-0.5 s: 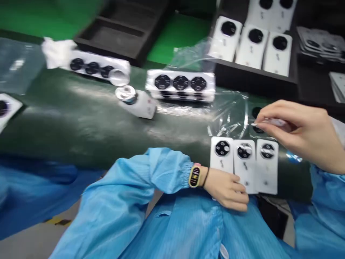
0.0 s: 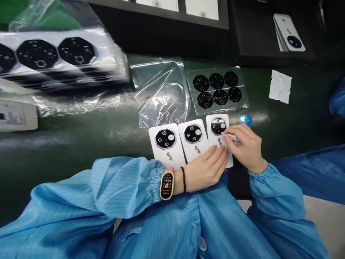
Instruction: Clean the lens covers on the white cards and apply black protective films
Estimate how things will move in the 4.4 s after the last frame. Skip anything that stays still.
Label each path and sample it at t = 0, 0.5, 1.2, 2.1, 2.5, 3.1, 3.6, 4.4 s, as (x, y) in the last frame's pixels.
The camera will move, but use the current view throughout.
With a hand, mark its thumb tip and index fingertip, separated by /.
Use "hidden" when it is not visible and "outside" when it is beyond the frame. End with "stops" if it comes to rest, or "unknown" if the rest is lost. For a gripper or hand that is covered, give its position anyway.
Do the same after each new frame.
small white cleaning wipe with pointed tip: (232, 137) (225, 134) (219, 133) (233, 130) (221, 130) (213, 127) (238, 129) (245, 133)
right hand: (225, 132)/(222, 135) (221, 128)/(217, 132) (223, 130)/(216, 134) (223, 126)/(221, 129) (215, 125)/(214, 127) (218, 124)/(213, 129) (228, 125)/(226, 128) (236, 132)/(235, 132)

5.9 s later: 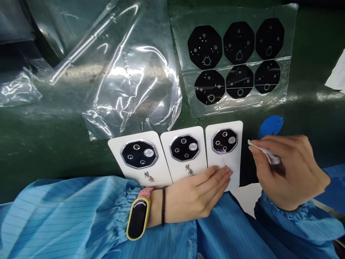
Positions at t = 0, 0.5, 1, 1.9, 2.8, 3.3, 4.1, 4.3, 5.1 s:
small white cleaning wipe with pointed tip: (267, 153) (236, 154) (218, 144) (218, 145) (229, 152) (225, 150) (244, 182) (205, 174) (181, 161)
left hand: (218, 194)/(229, 178) (219, 192)/(231, 180) (218, 194)/(229, 181) (218, 194)/(229, 180) (218, 193)/(229, 179) (218, 194)/(229, 180) (211, 209)/(224, 194) (199, 209)/(213, 194) (189, 207)/(201, 189)
right hand: (248, 144)/(249, 144) (228, 143)/(225, 148) (225, 146)/(219, 146) (225, 149)/(217, 147) (230, 150)/(227, 152) (229, 153)/(224, 152) (231, 166)/(228, 172) (208, 166)/(199, 172) (188, 167)/(178, 165)

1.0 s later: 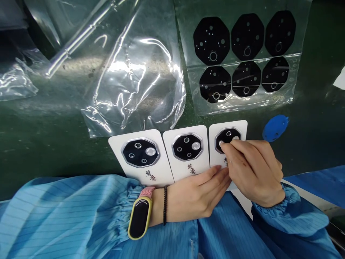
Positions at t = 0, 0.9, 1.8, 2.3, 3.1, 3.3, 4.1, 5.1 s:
small white cleaning wipe with pointed tip: (222, 144) (222, 144) (232, 152) (229, 150) (249, 183) (208, 175) (183, 161) (182, 163)
left hand: (220, 193)/(231, 181) (220, 194)/(232, 180) (220, 193)/(232, 179) (220, 193)/(231, 179) (213, 209)/(226, 194) (201, 209)/(215, 194) (191, 206)/(203, 188) (191, 207)/(203, 188)
right hand: (229, 146)/(223, 145) (229, 149)/(220, 147) (234, 149)/(231, 152) (232, 152)/(228, 152) (235, 166)/(232, 173) (211, 166)/(202, 172) (191, 166)/(180, 165) (189, 166)/(178, 167)

